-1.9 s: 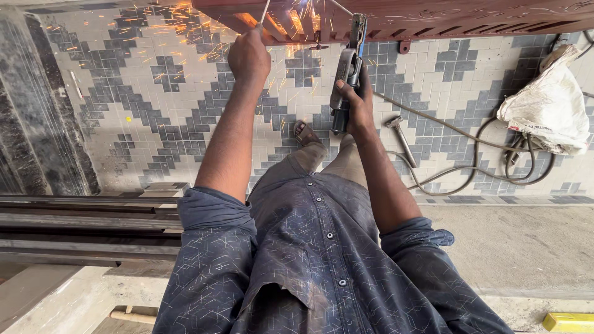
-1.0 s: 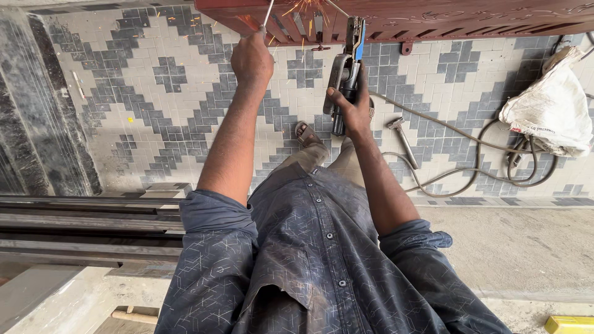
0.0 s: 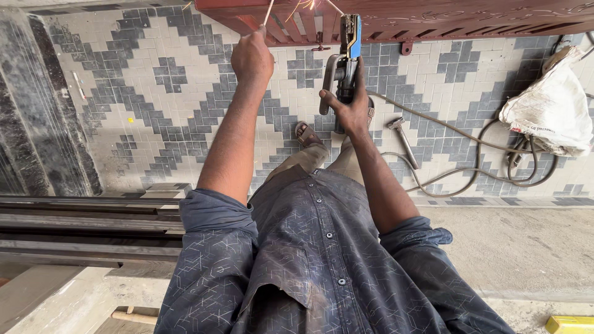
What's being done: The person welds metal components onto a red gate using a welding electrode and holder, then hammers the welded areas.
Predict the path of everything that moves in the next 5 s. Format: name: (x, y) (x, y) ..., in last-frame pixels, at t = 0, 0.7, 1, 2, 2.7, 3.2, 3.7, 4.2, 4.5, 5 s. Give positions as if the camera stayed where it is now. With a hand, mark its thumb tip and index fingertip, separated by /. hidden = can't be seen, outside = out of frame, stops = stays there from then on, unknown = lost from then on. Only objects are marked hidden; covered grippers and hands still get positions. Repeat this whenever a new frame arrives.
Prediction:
blue and black electrode holder: (346, 69) (342, 70) (353, 72) (297, 81) (280, 65) stops
left hand: (258, 45)/(261, 26) (259, 44)/(261, 29) (258, 49)/(261, 27) (253, 40)/(256, 25) (253, 35)/(257, 19) stops
right hand: (322, 96)/(361, 58) (314, 98)/(358, 60) (335, 92)/(359, 71) (295, 109)/(310, 71) (279, 94)/(291, 55) (280, 90)/(288, 53) (284, 89)/(289, 54) (288, 92)/(291, 56) stops

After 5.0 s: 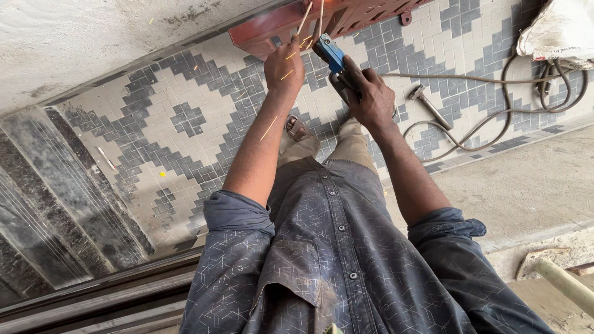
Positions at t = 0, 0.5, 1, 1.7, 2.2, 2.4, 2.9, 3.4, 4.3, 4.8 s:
blue and black electrode holder: (338, 67) (339, 64) (340, 64) (382, 80) (441, 59) (433, 68) (423, 94) (408, 113) (420, 110) (490, 3)
loose welding rod: (304, 19) (303, 19) (304, 18) (302, 24) (396, 92) (422, 77) (424, 99) (412, 118) (429, 120) (420, 50)
metal-handled hammer: (429, 106) (429, 106) (429, 106) (429, 106) (429, 106) (429, 106) (429, 106) (433, 105) (451, 121) (545, 118)
left hand: (292, 52)/(293, 33) (291, 53)/(293, 33) (294, 47)/(293, 34) (293, 58)/(293, 41) (405, 90)/(393, 89) (453, 100)/(436, 94) (430, 116)/(417, 111) (408, 124)/(403, 116) (414, 122)/(412, 109) (462, 32)/(455, 24)
right hand: (349, 90)/(347, 56) (348, 88)/(348, 53) (349, 87)/(349, 53) (376, 106)/(397, 71) (441, 86)/(438, 58) (434, 95)/(419, 69) (433, 119)/(426, 105) (436, 119)/(443, 110) (446, 110)/(444, 121) (538, 113)/(535, 114)

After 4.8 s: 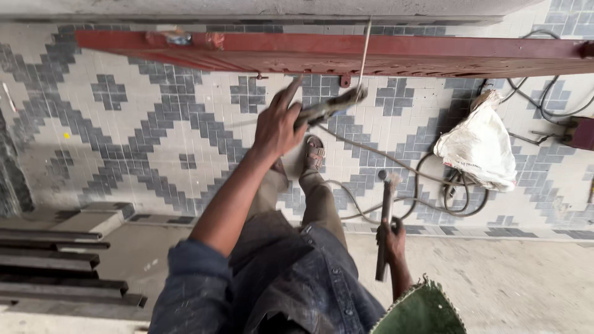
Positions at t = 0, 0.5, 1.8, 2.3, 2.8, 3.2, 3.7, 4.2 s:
blue and black electrode holder: (329, 106) (324, 57) (345, 42) (344, 50) (321, 50) (287, 50) (292, 51) (290, 47)
loose welding rod: (255, 122) (258, 78) (254, 83) (260, 81) (255, 73) (268, 56) (287, 30) (289, 27)
metal-handled hammer: (385, 223) (384, 146) (200, 1) (184, 22) (298, 70) (442, 238) outside outside
left hand: (301, 121)/(295, 111) (301, 73)/(295, 63) (306, 72)/(305, 57) (288, 49)/(300, 38) (299, 64)/(296, 53) (281, 60)/(268, 43) (293, 59)/(287, 42) (293, 57)/(284, 23)
right hand: (382, 216)/(385, 215) (383, 168)/(396, 150) (235, 31)/outside (237, 59)/(222, 20) (309, 123)/(328, 100) (402, 223)/(408, 224) outside outside

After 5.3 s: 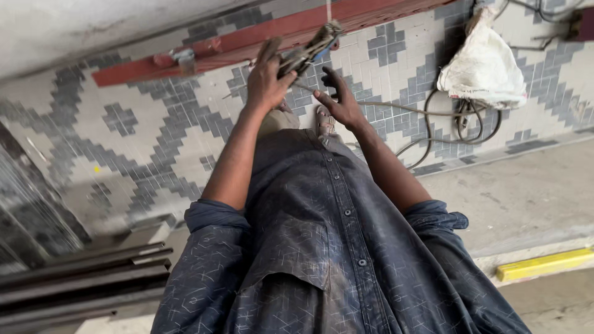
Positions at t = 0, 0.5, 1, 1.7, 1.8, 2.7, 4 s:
blue and black electrode holder: (306, 54) (283, 73) (256, 61) (244, 22) (244, 18) (231, 23) (228, 25)
loose welding rod: (243, 88) (279, 73) (215, 129) (235, 143) (239, 132) (255, 113) (254, 112)
left hand: (293, 73)/(283, 63) (280, 96)/(274, 82) (232, 152)/(234, 138) (258, 157)/(243, 150) (263, 147)/(248, 139) (282, 129)/(267, 123) (280, 126)/(266, 121)
right hand: (317, 97)/(327, 71) (285, 111)/(285, 58) (265, 98)/(254, 31) (269, 55)/outside (270, 51)/outside (258, 54)/(216, 5) (257, 52)/(215, 6)

